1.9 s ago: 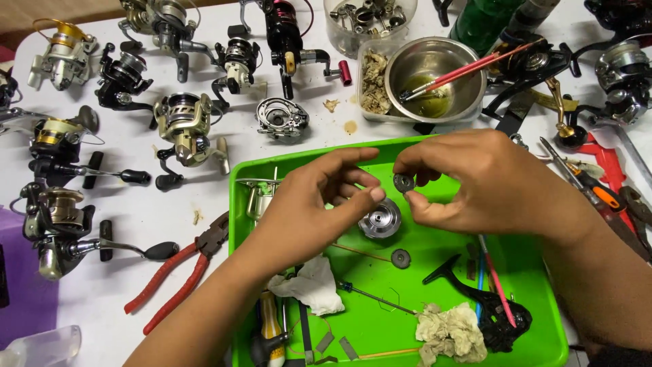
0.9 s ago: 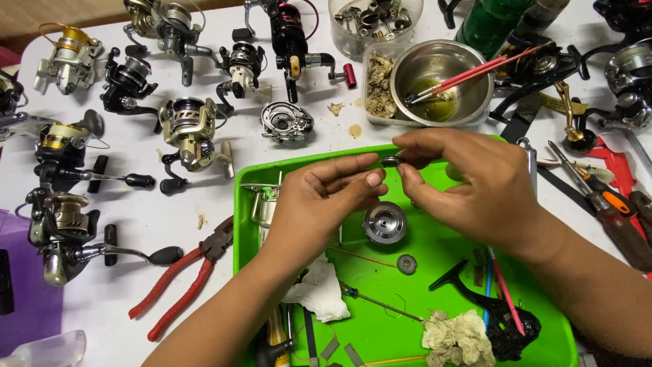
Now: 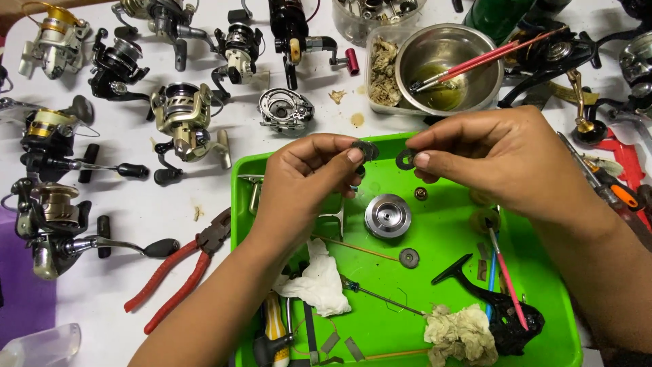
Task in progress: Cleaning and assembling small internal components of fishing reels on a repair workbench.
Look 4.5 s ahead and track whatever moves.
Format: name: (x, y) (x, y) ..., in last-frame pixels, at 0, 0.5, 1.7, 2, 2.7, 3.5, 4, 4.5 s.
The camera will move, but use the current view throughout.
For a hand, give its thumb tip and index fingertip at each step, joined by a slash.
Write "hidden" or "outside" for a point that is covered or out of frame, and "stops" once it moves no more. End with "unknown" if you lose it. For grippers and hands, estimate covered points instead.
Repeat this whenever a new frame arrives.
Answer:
dark drag washer stack: (366, 152) (364, 151) (365, 151) (366, 152) (366, 152) (366, 151) (373, 159) (377, 167)
dark flat washer: (406, 159) (394, 210) hidden hidden hidden hidden hidden hidden
left hand: (357, 155)/(358, 149) (358, 154)/(357, 148) (358, 155)/(356, 150) (357, 156)/(357, 150) (359, 156)/(356, 151) (358, 155)/(355, 151) (366, 161)/(365, 156) (373, 170)/(374, 163)
right hand: (418, 163)/(410, 146) (401, 204)/(391, 203) (407, 213)/(398, 203) (408, 214)/(395, 200) (403, 215)/(402, 210) (408, 217)/(392, 213) (407, 167)/(400, 145) (403, 167)/(403, 171)

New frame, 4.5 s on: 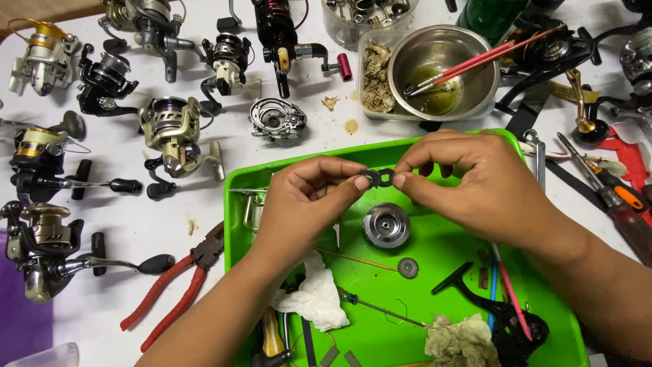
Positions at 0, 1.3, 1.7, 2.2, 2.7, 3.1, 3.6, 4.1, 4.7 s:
dark drag washer stack: (370, 178) (353, 162) (353, 161) (353, 162) (370, 177) (376, 184) (378, 186) (360, 171) (361, 169)
keyed metal washer: (385, 177) (385, 219) hidden hidden hidden hidden hidden hidden hidden
dark flat washer: hidden hidden hidden hidden hidden hidden hidden (388, 178) (387, 220)
left hand: (366, 181)/(366, 174) (349, 166)/(347, 160) (347, 166)/(347, 159) (347, 166)/(347, 159) (366, 180)/(368, 174) (372, 185)/(375, 177) (373, 186)/(371, 179) (356, 173)/(354, 166) (357, 171)/(354, 164)
right hand: (395, 179)/(396, 182) (390, 215)/(393, 204) (401, 236)/(391, 228) (399, 229)/(388, 219) (393, 183)/(387, 167) (390, 185)/(387, 180) (391, 189)/(389, 186) (397, 177)/(395, 177) (397, 223)/(401, 221)

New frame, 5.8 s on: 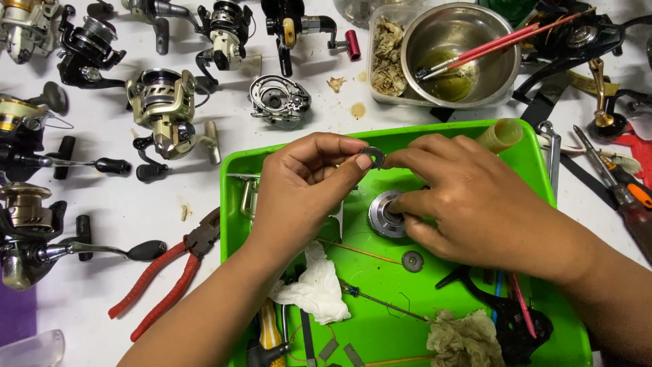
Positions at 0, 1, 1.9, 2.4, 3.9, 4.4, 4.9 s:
dark drag washer stack: (373, 158) (372, 157) (371, 156) (371, 156) (390, 182) (390, 182) (399, 189)
left hand: (366, 160)/(365, 154) (366, 158)/(364, 153) (365, 158)/(362, 150) (365, 158)/(364, 150) (383, 182)/(389, 173) (383, 185)/(388, 160) (383, 176)/(388, 151)
right hand: (404, 221)/(392, 206) (407, 222)/(398, 214) (407, 220)/(412, 216) (405, 222)/(394, 207) (397, 179)/(409, 171) (401, 189)/(408, 161) (398, 196)/(395, 174)

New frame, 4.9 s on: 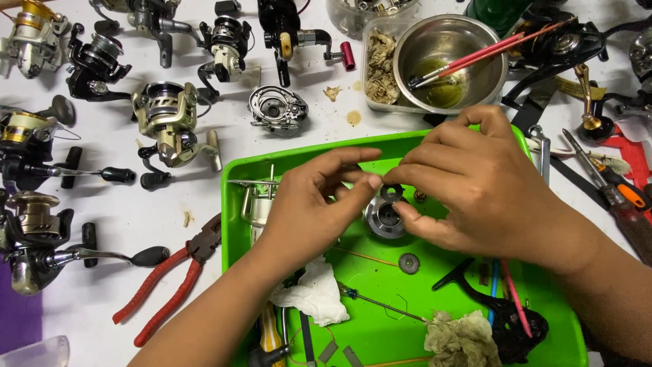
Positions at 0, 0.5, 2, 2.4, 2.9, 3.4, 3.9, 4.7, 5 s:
dark drag washer stack: (391, 192) (391, 215) hidden hidden hidden hidden hidden hidden hidden
thin wooden stick: (363, 256) (363, 256) (363, 256) (363, 256) (363, 256) (343, 254) (419, 228) (483, 142) (417, 182)
left hand: (375, 180)/(380, 155) (357, 160)/(366, 150) (358, 162)/(367, 160) (358, 162)/(367, 161) (333, 150)/(347, 138) (315, 149)/(331, 132) (405, 236)/(401, 218) (358, 171)/(369, 163) (361, 192)/(382, 180)
right hand: (390, 198)/(387, 177) (397, 230)/(387, 206) (395, 218)/(394, 205) (397, 222)/(396, 209) (394, 235)/(404, 216) (392, 262)/(393, 276) (442, 232)/(455, 236) (472, 144)/(457, 138) (411, 191)/(401, 183)

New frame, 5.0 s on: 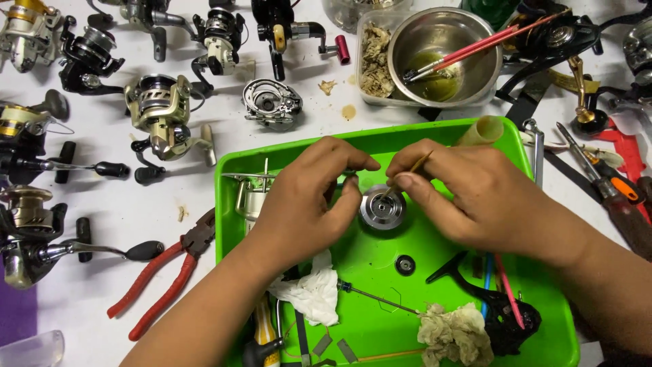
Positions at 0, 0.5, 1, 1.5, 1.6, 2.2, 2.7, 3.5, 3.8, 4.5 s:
round black bearing holder: (404, 265) (404, 265) (404, 265) (404, 265) (404, 265) (404, 265) (409, 260) (417, 250) (406, 203) (396, 194)
thin wooden stick: (410, 173) (407, 178) (406, 191) (415, 195) (416, 194) (494, 175) (371, 306) stops
left hand: (353, 184)/(375, 171) (340, 176)/(364, 164) (340, 172)/(364, 161) (342, 170)/(364, 161) (341, 170)/(363, 161) (344, 164)/(360, 153) (337, 153)/(343, 131) (341, 155)/(347, 135) (342, 155)/(350, 144) (345, 157)/(353, 148)
right hand: (403, 182)/(393, 174) (397, 191)/(392, 182) (397, 200)/(390, 193) (403, 195)/(396, 191) (404, 195)/(396, 190) (475, 171)/(451, 167) (408, 282)/(422, 283) (428, 266)/(414, 248) (418, 218)/(394, 199) (402, 212)/(387, 184)

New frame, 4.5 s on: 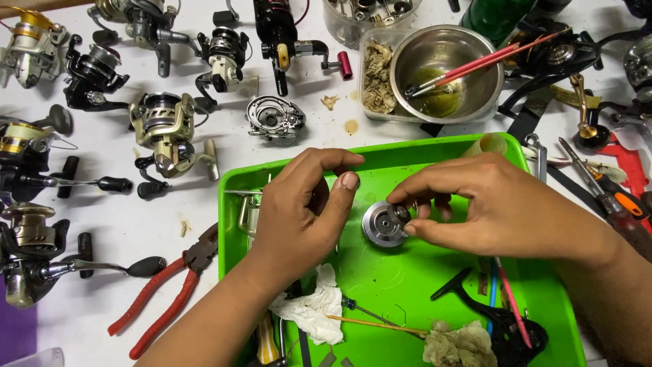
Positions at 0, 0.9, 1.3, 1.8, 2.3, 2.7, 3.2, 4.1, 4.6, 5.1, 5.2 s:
round black bearing holder: (401, 213) (392, 208) (394, 204) (391, 218) (389, 216) (387, 222) stops
left hand: (350, 178)/(358, 168) (384, 211)/(385, 167) (368, 187)/(376, 159) (357, 185)/(371, 175) (355, 231)/(375, 213) (362, 251)/(385, 220) (368, 247)/(382, 226) (365, 243)/(382, 222) (364, 234)/(377, 224) (362, 229)/(368, 214) (353, 221)/(363, 208)
right hand: (407, 230)/(392, 202) (402, 227)/(391, 194) (401, 222)/(394, 192) (398, 234)/(390, 206) (394, 231)/(385, 211) (396, 234)/(385, 215) (397, 240)/(386, 220) (397, 239)/(391, 224) (398, 232)/(409, 228) (414, 219)/(406, 208) (405, 235)/(406, 219)

